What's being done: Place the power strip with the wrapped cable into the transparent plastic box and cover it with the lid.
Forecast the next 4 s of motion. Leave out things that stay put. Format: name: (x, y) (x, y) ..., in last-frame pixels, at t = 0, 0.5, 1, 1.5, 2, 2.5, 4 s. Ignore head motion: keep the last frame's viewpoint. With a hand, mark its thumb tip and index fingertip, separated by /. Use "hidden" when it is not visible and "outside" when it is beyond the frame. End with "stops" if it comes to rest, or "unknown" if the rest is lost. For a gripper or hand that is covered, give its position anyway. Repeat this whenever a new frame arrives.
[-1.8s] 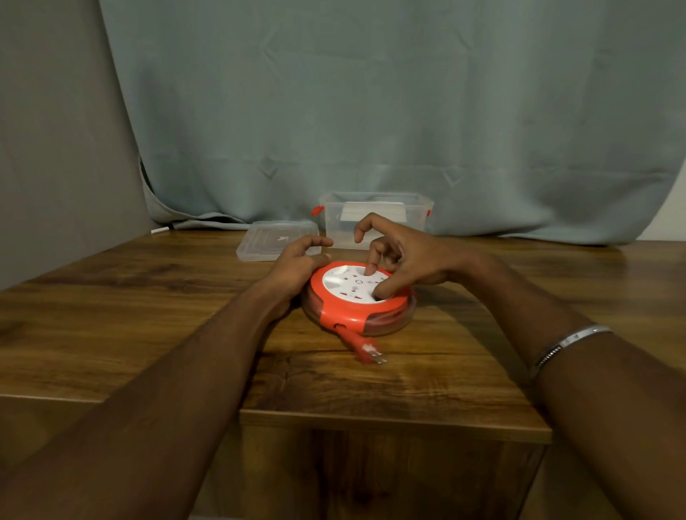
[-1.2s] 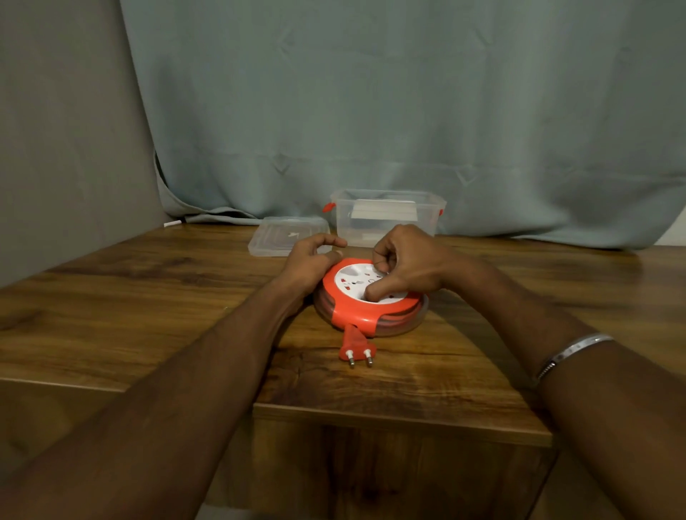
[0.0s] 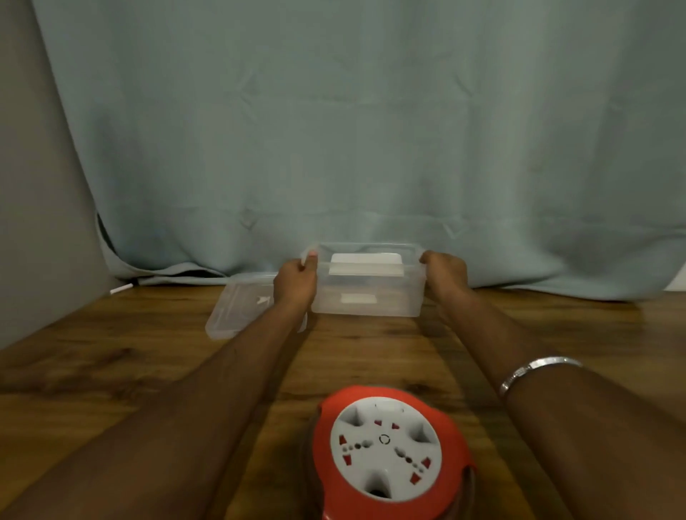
orange and white round power strip reel: (388, 456) (388, 456) (388, 456) (391, 460) (418, 250) (394, 329) (395, 336)
transparent plastic box with red latches: (366, 281) (392, 327) (386, 347) (393, 345) (400, 359) (398, 360) (394, 349)
left hand: (309, 250)/(312, 268) (306, 307)/(303, 304) (314, 350)/(279, 314) (318, 359)/(295, 320) (305, 383)/(302, 323) (324, 376)/(304, 321) (261, 337)/(261, 328)
right hand: (426, 256)/(422, 262) (488, 298)/(475, 287) (399, 395)/(435, 360) (394, 445)/(421, 424) (433, 252)/(470, 236) (416, 326)/(432, 319) (495, 320)/(475, 330)

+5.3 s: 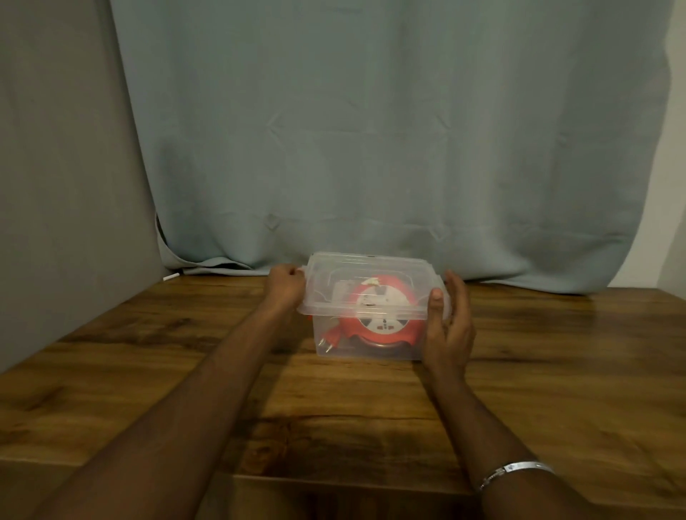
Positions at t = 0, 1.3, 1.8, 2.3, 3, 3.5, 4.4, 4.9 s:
orange and white round power strip reel: (383, 311) (383, 311) (383, 311) (383, 311) (383, 311) (383, 311) (379, 310) (373, 283)
transparent plastic box with red latches: (374, 323) (377, 326) (377, 325) (378, 325) (377, 324) (375, 324) (374, 324) (371, 293)
transparent plastic lid: (370, 284) (375, 288) (377, 288) (378, 288) (376, 287) (371, 287) (372, 288) (370, 263)
left hand: (297, 272)/(306, 279) (341, 279)/(339, 264) (341, 279)/(339, 268) (341, 279)/(335, 270) (343, 277)/(337, 267) (332, 288)/(325, 299) (327, 302)/(329, 299) (333, 289)/(329, 260)
right hand: (441, 291)/(450, 275) (395, 279)/(396, 268) (430, 278)/(437, 276) (411, 294)/(414, 304) (428, 287)/(445, 295) (436, 284)/(445, 295) (423, 302)/(429, 305) (406, 302)/(410, 275)

